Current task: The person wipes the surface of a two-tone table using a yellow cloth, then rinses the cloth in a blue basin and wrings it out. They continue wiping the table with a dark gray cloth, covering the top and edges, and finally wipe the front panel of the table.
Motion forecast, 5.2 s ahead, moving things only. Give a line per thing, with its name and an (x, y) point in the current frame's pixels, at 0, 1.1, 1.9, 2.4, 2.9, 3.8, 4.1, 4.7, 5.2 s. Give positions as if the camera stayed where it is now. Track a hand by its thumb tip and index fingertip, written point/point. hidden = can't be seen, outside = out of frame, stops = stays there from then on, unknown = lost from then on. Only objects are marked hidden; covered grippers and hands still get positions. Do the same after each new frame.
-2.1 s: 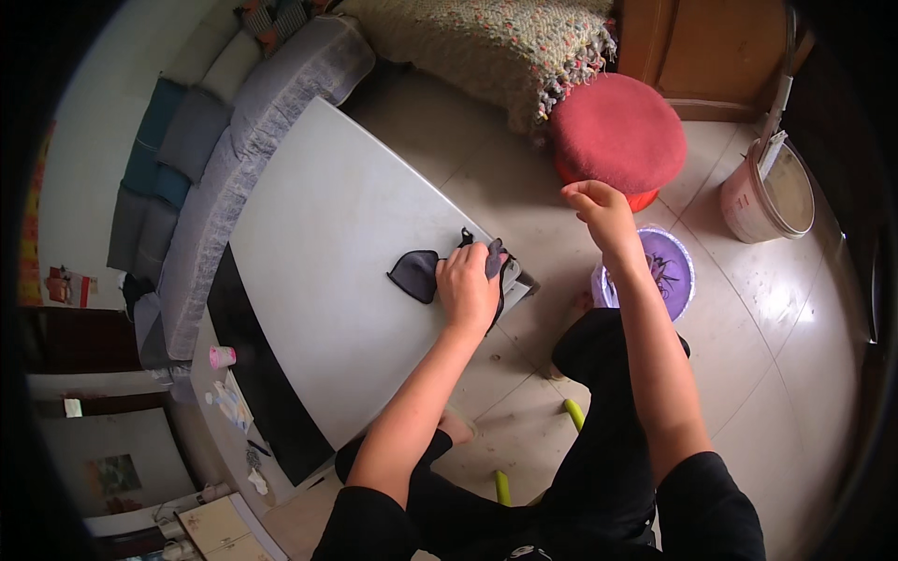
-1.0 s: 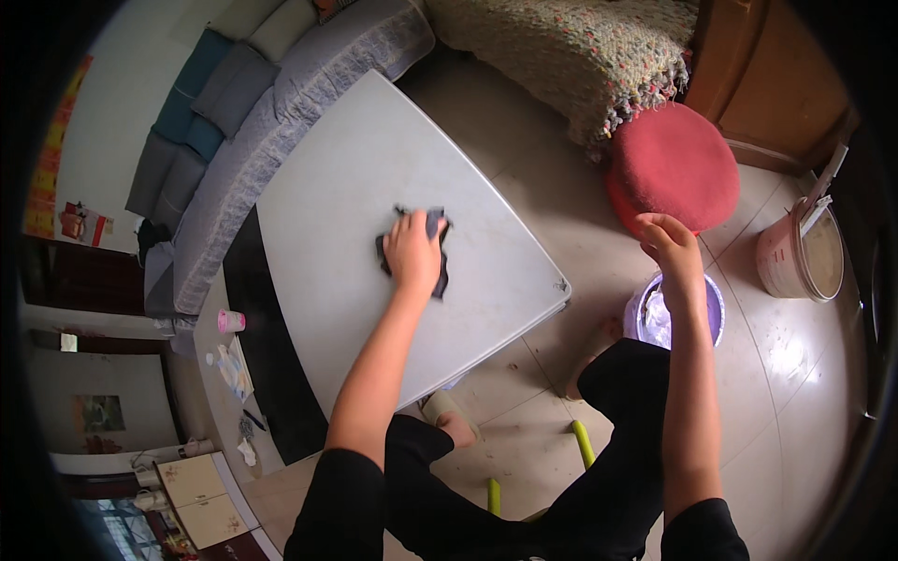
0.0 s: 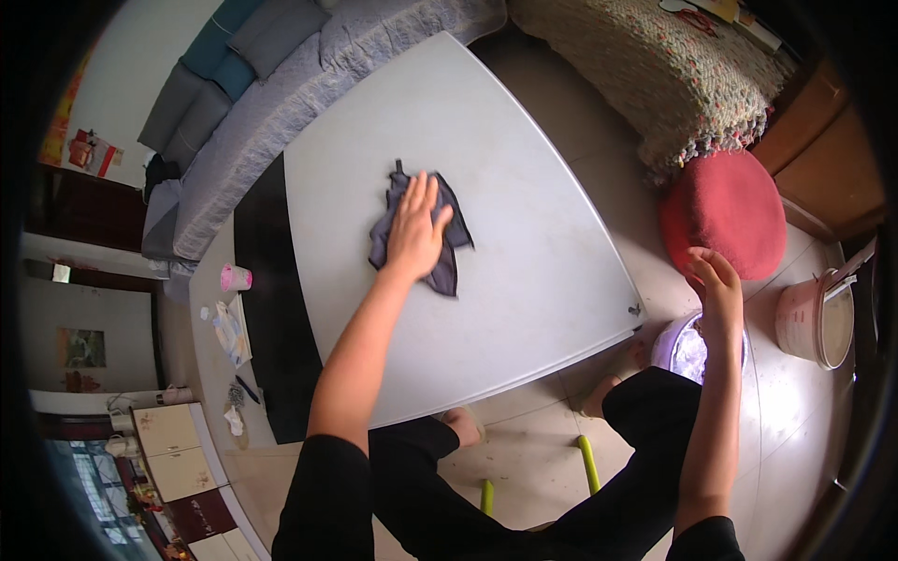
dark gray and yellow cloth: (420, 233) (439, 349) (378, 363) (353, 277) (310, 389) (315, 381) (303, 358) (288, 313) (390, 351)
left hand: (447, 209)/(434, 178) (485, 387)/(482, 345) (410, 376)/(390, 342) (374, 251)/(352, 234) (315, 377)/(298, 366) (317, 372)/(299, 365) (312, 344)/(290, 333) (293, 305)/(276, 297) (423, 348)/(403, 339)
right hand: (697, 260)/(688, 255) (629, 281)/(636, 274) (644, 279)/(647, 260) (642, 279)/(647, 269) (643, 266)/(646, 263) (652, 261)/(654, 256) (657, 265)/(660, 261) (667, 262)/(668, 262) (649, 249)/(651, 244)

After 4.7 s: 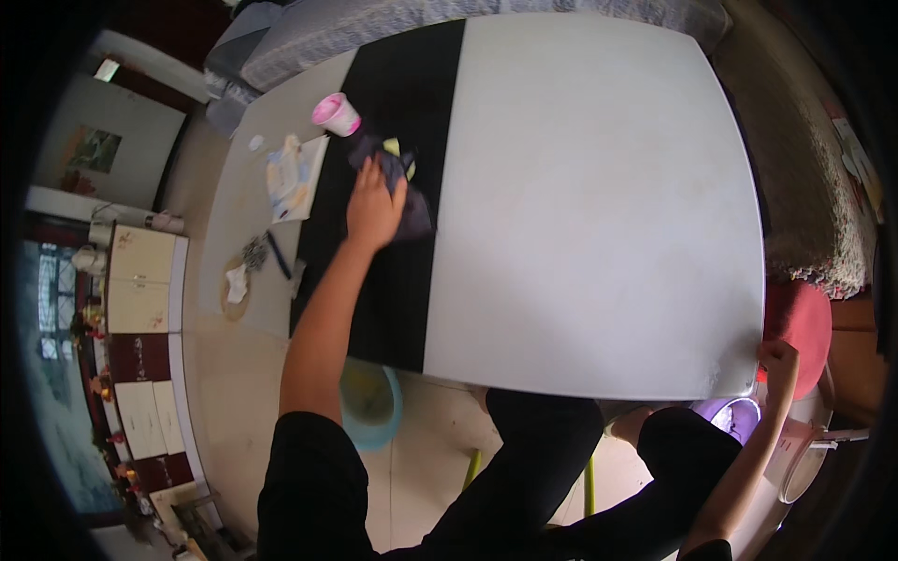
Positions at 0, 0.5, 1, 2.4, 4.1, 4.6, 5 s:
dark gray and yellow cloth: (389, 187) (518, 294) (361, 308) (379, 313) (651, 350) (619, 339) (695, 341)
left hand: (403, 180)/(382, 161) (562, 311)/(537, 288) (397, 310)/(371, 310) (409, 312)/(381, 290) (631, 380)/(679, 375) (612, 386)/(657, 343) (681, 372)/(723, 353)
right hand: (762, 349)/(761, 349) (758, 331)/(759, 328) (755, 326)/(758, 322) (753, 327)/(755, 325) (796, 356)/(792, 347) (800, 370)/(797, 360) (798, 362)/(793, 353)

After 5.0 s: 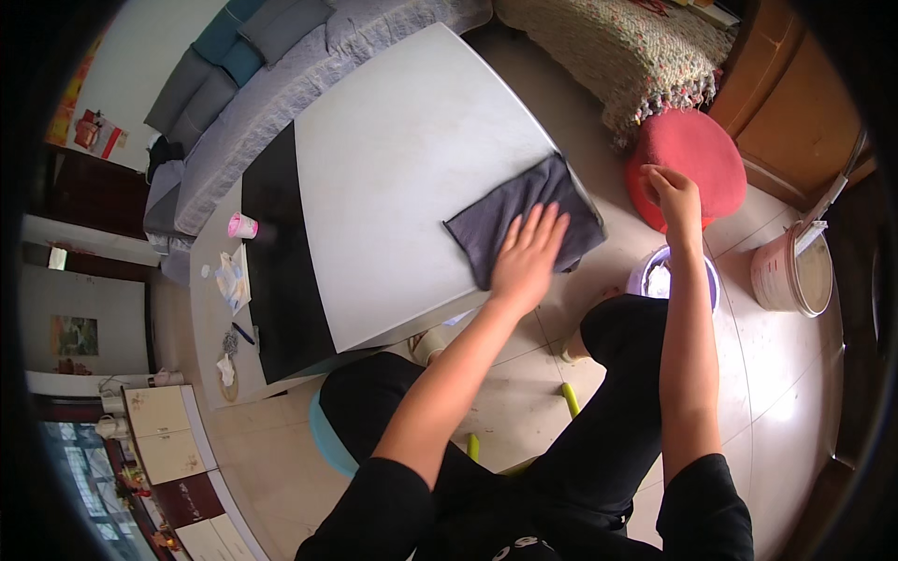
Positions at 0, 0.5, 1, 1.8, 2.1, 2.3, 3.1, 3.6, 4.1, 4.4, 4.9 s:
dark gray and yellow cloth: (525, 224) (393, 294) (524, 237) (505, 227) (379, 291) (459, 252) (483, 242) (401, 289) (404, 286) (384, 296) (386, 299)
left hand: (537, 255)/(558, 216) (407, 312)/(411, 275) (527, 261)/(540, 220) (510, 278)/(519, 218) (404, 327)/(386, 274) (475, 285)/(478, 228) (499, 263)/(519, 222) (407, 319)/(404, 271) (400, 324)/(407, 281) (391, 331)/(380, 279) (398, 333)/(387, 284)
right hand: (654, 168)/(646, 167) (666, 165)/(657, 163) (666, 167)/(657, 164) (654, 153)/(641, 148) (672, 159)/(660, 155) (676, 163)/(664, 157) (672, 157)/(659, 150) (671, 169)/(660, 166) (525, 359)/(524, 357) (527, 339)/(525, 327) (584, 246)/(593, 202)

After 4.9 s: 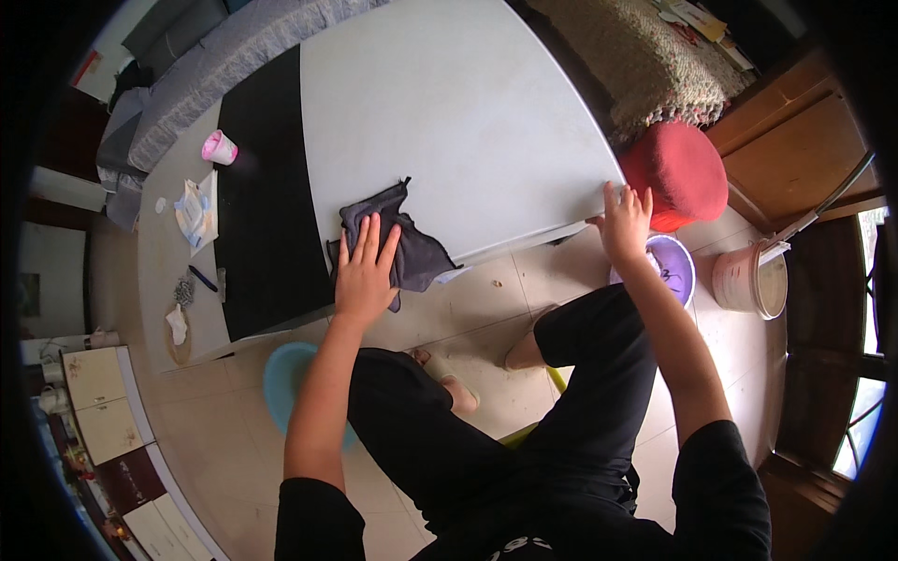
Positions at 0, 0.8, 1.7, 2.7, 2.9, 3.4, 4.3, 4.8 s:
dark gray and yellow cloth: (389, 245) (388, 239) (385, 243) (505, 202) (537, 196) (489, 217) (468, 265) (476, 256)
left hand: (395, 285)/(396, 227) (397, 272)/(396, 218) (394, 275)/(390, 221) (525, 202)/(532, 170) (542, 221)/(561, 178) (504, 229)/(542, 187) (454, 272)/(466, 247) (456, 268)/(466, 250)
right hand: (593, 220)/(610, 182) (593, 202)/(614, 175) (591, 211)/(603, 174) (606, 305)/(608, 300) (629, 277)/(627, 274) (632, 277)/(626, 273) (630, 275)/(619, 270) (579, 337)/(587, 331)

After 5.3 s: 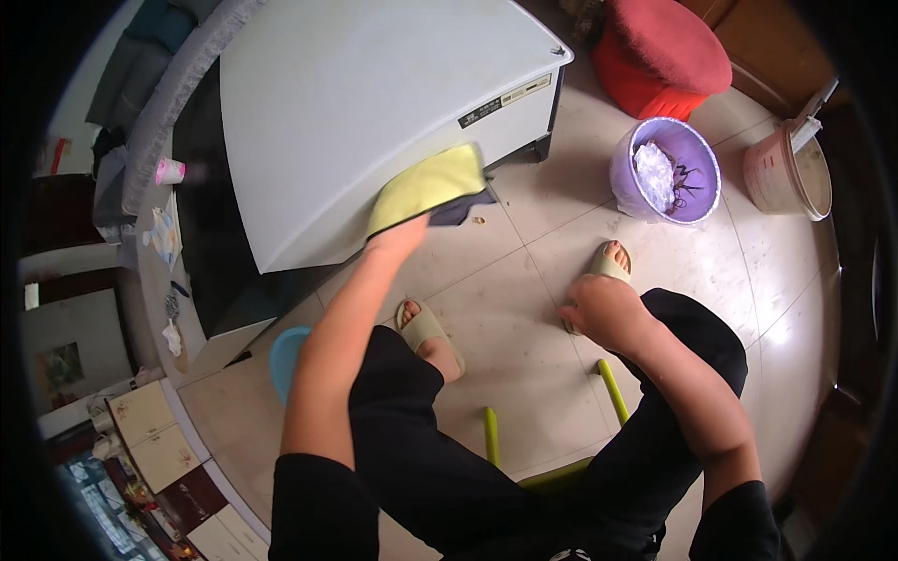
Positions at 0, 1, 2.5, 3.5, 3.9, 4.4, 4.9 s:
dark gray and yellow cloth: (432, 191) (511, 110) (363, 216) (373, 215) (402, 225) (352, 289) (519, 128)
left hand: (412, 207)/(421, 183) (513, 126)/(512, 97) (375, 217)/(378, 201) (386, 218)/(391, 202) (410, 213)/(409, 196) (335, 308)/(335, 260) (261, 306)/(262, 290)
right hand: (565, 314)/(584, 309) (565, 309)/(581, 305) (542, 313)/(560, 301) (518, 314)/(539, 305) (516, 296)/(533, 285) (419, 289)/(414, 298) (514, 135)/(516, 131)

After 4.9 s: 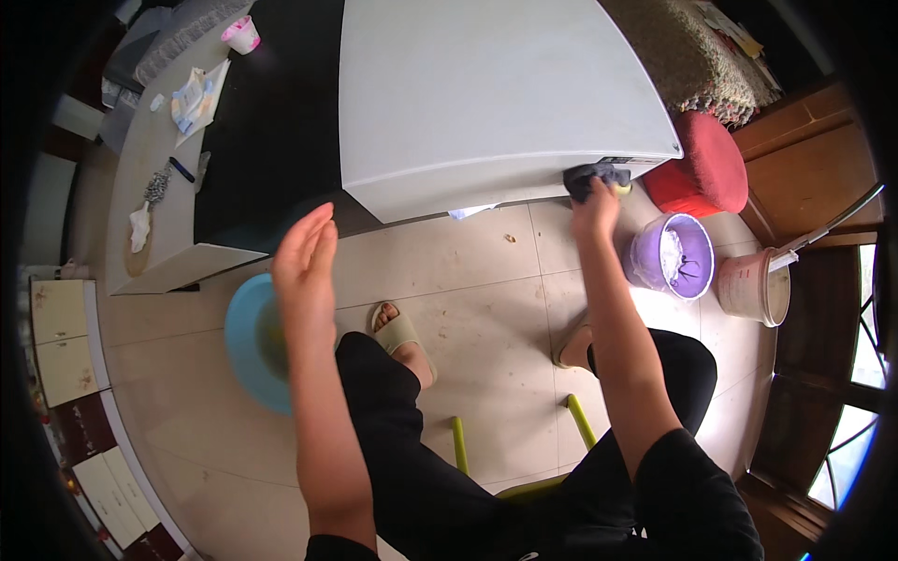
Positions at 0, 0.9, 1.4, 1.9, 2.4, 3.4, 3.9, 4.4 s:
dark gray and yellow cloth: (596, 178) (569, 186) (567, 194) (540, 205) (541, 201) (539, 194) (540, 193) (493, 213)
left hand: (333, 225)/(330, 208) (347, 214)/(348, 205) (380, 211)/(382, 206) (381, 217)/(383, 211) (381, 220)/(382, 213) (394, 212)/(397, 205) (408, 207)/(410, 200) (389, 223)/(394, 218)
right hand: (592, 182)/(591, 180) (568, 185)/(567, 186) (566, 185)/(563, 197) (546, 191)/(546, 199) (548, 186)/(546, 195) (547, 180)/(545, 190) (546, 185)/(548, 192) (495, 209)/(495, 209)

